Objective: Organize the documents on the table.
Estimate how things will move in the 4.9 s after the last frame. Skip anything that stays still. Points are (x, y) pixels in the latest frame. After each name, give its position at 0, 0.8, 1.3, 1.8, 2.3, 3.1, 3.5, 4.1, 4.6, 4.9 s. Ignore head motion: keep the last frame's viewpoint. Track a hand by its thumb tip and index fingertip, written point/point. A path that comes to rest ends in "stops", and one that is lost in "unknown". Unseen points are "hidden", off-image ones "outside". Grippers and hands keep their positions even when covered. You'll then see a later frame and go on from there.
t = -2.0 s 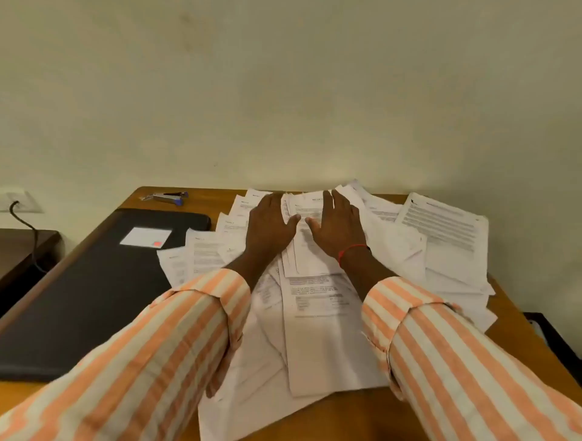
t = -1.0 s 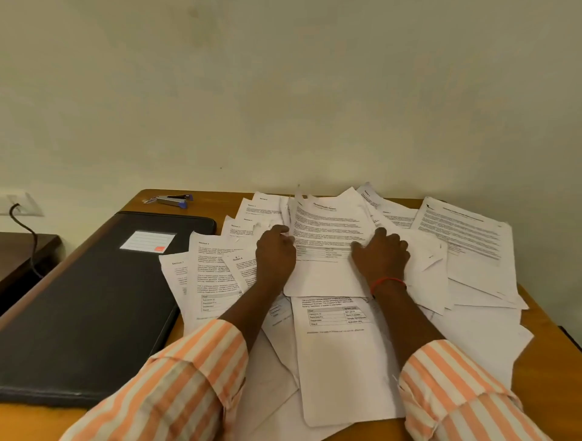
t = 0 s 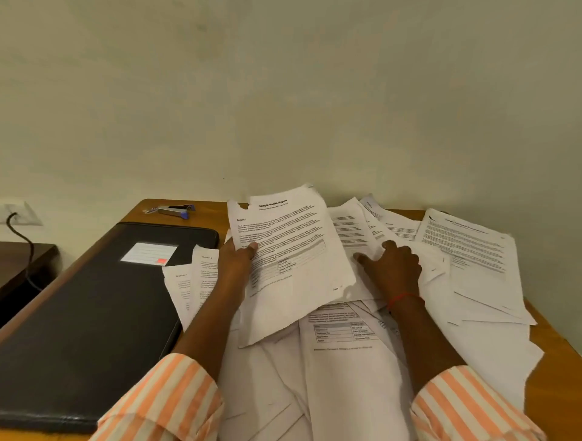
stack of printed papers with title page: (289, 259) (308, 280) (309, 276) (307, 271) (305, 260) (310, 262) (293, 281) (297, 279) (303, 295) (297, 279)
printed white sheet: (350, 246) (359, 213) (355, 216) (358, 219) (353, 234) hidden hidden hidden hidden hidden
printed white sheet: hidden hidden hidden hidden hidden hidden (352, 247) (358, 249) (365, 238) (382, 212)
left hand: (253, 243)/(250, 232) (272, 240)/(273, 239) (272, 237)/(271, 236) (271, 234)/(267, 228) (264, 231)/(260, 226) (259, 233)/(262, 226) (253, 239)/(255, 236) (259, 238)/(257, 235) (276, 248)/(264, 238) (256, 240)/(257, 232)
right hand: (357, 255)/(382, 251) (391, 240)/(391, 234) (388, 239)/(386, 235) (382, 239)/(380, 235) (354, 250)/(346, 243) (353, 244)/(345, 246) (358, 259)/(384, 263) (361, 264)/(383, 257) (382, 255)/(382, 254) (411, 241)/(408, 243)

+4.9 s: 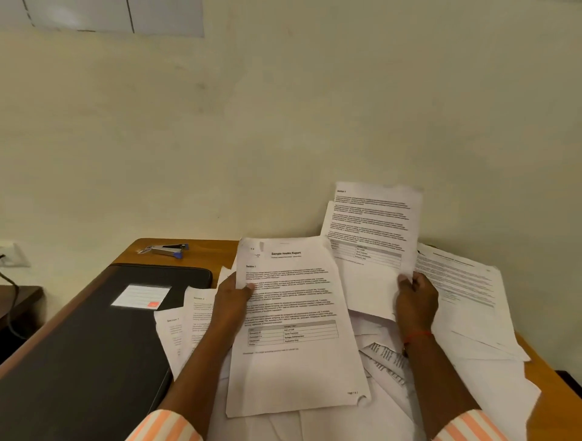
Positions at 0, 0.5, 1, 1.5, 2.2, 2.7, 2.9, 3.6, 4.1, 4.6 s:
stack of printed papers with title page: (291, 320) (284, 311) (287, 298) (292, 302) (291, 253) (275, 301) (273, 299) (280, 292) (284, 279) (291, 280)
printed white sheet: (371, 250) (377, 246) (335, 253) hidden hidden hidden hidden hidden hidden hidden
printed white sheet: hidden hidden hidden hidden hidden (342, 291) (339, 290) (372, 252) (344, 256) hidden
left hand: (250, 281)/(250, 273) (240, 277)/(240, 270) (234, 270)/(235, 264) (246, 262)/(243, 257) (256, 252)/(247, 246) (244, 293)/(239, 278) (243, 295)/(239, 278) (249, 291)/(242, 274) (250, 278)/(240, 264) (253, 271)/(246, 257)
right hand: (401, 278)/(398, 280) (408, 277)/(404, 278) (349, 286)/(343, 277) (326, 295)/(327, 278) (319, 275)/(323, 264) (340, 304)/(368, 303) (347, 305)/(372, 306) (397, 283)/(398, 269) (352, 288)/(349, 275) (350, 270)/(333, 266)

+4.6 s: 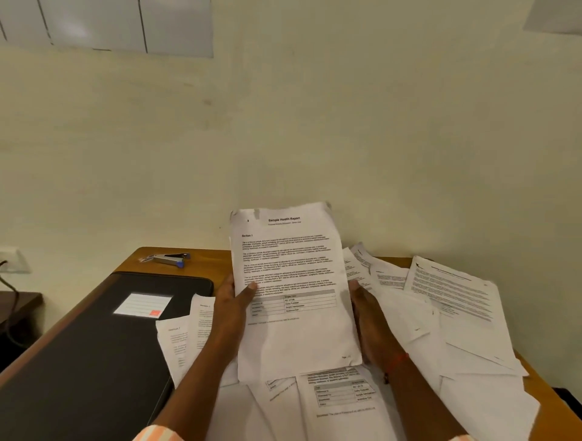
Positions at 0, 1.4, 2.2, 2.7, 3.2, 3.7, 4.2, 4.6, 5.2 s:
stack of printed papers with title page: (291, 291) (274, 309) (261, 299) (262, 301) (286, 317) (302, 332) (305, 331) (307, 332) (273, 299)
printed white sheet: hidden (349, 304) (364, 288) (360, 288) (357, 308) hidden hidden hidden hidden
left hand: (254, 281)/(248, 267) (243, 324)/(242, 313) (236, 324)/(233, 313) (237, 324)/(234, 314) (257, 335)/(247, 315) (266, 338)/(254, 318) (250, 327)/(241, 312) (248, 325)/(238, 312) (237, 319)/(225, 308)
right hand: (349, 282)/(333, 278) (350, 322)/(387, 310) (399, 315)/(408, 304) (399, 316)/(409, 304) (363, 316)/(373, 299) (331, 325)/(329, 315) (346, 330)/(345, 316) (349, 331)/(348, 314) (351, 319)/(340, 321)

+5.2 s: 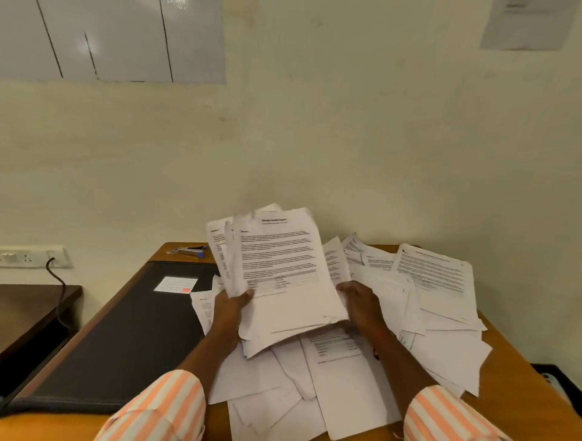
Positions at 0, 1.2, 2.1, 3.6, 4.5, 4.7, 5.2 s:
stack of printed papers with title page: (282, 275) (304, 291) (303, 288) (300, 286) (300, 284) stops
printed white sheet: hidden (354, 267) (347, 265) (379, 226) (381, 253) (379, 254) (385, 222)
left hand: (255, 290)/(244, 283) (277, 296)/(272, 290) (275, 295)/(272, 290) (272, 294)/(268, 288) (270, 293)/(266, 285) (270, 294)/(267, 284) (272, 293)/(270, 282)
right hand: (345, 289)/(336, 291) (356, 279)/(364, 281) (355, 275)/(352, 274) (419, 242)/(415, 237) (414, 276)/(412, 272) (413, 276)/(411, 273) (419, 246)/(414, 245)

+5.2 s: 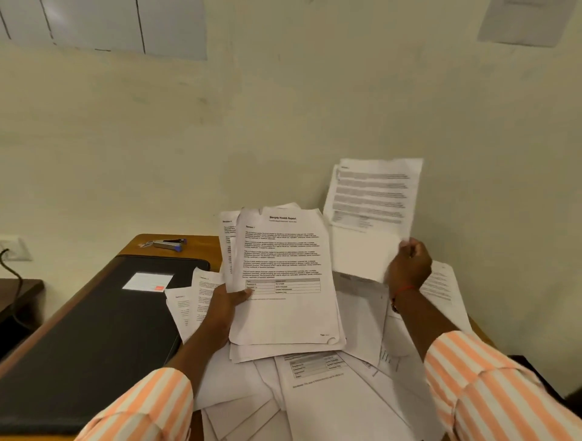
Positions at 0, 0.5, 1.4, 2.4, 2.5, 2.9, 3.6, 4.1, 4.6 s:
stack of printed papers with title page: (284, 278) (288, 274) (295, 261) (294, 258) (292, 261) (294, 257) (286, 288) (278, 289) (275, 294)
printed white sheet: (373, 218) (337, 250) hidden hidden hidden hidden hidden hidden hidden
left hand: (252, 291)/(251, 279) (257, 286)/(256, 273) (255, 236)/(240, 226) (274, 264)/(257, 251) (277, 271)/(263, 258) (269, 267)/(259, 254) (265, 280)/(259, 267) (258, 280)/(252, 269) (254, 288)/(248, 277)
right hand: (407, 244)/(402, 243) (345, 277)/(338, 275) (327, 255)/(335, 242) (314, 271)/(325, 256) (312, 274)/(321, 259) (313, 278)/(321, 263) (313, 293)/(323, 300) (328, 296)/(330, 288) (343, 291)/(349, 288)

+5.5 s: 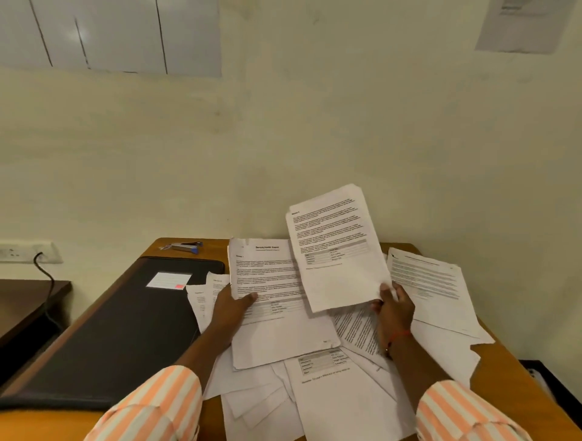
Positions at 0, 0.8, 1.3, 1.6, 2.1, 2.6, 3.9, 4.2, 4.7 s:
stack of printed papers with title page: (276, 300) (274, 299) (276, 265) (290, 274) (315, 257) (303, 267) (316, 262) (312, 266) (315, 275)
left hand: (256, 292)/(249, 281) (254, 291)/(247, 279) (253, 268)/(246, 255) (260, 268)/(252, 258) (284, 246)/(272, 236) (274, 252)/(263, 244) (298, 289)/(285, 281) (291, 284)/(273, 273) (289, 264)/(275, 256)
right hand: (385, 287)/(388, 279) (383, 287)/(389, 278) (371, 287)/(374, 279) (345, 298)/(339, 292) (347, 268)/(350, 252) (332, 275)/(341, 257) (336, 292)/(343, 275) (334, 301)/(344, 283) (338, 274)/(343, 262)

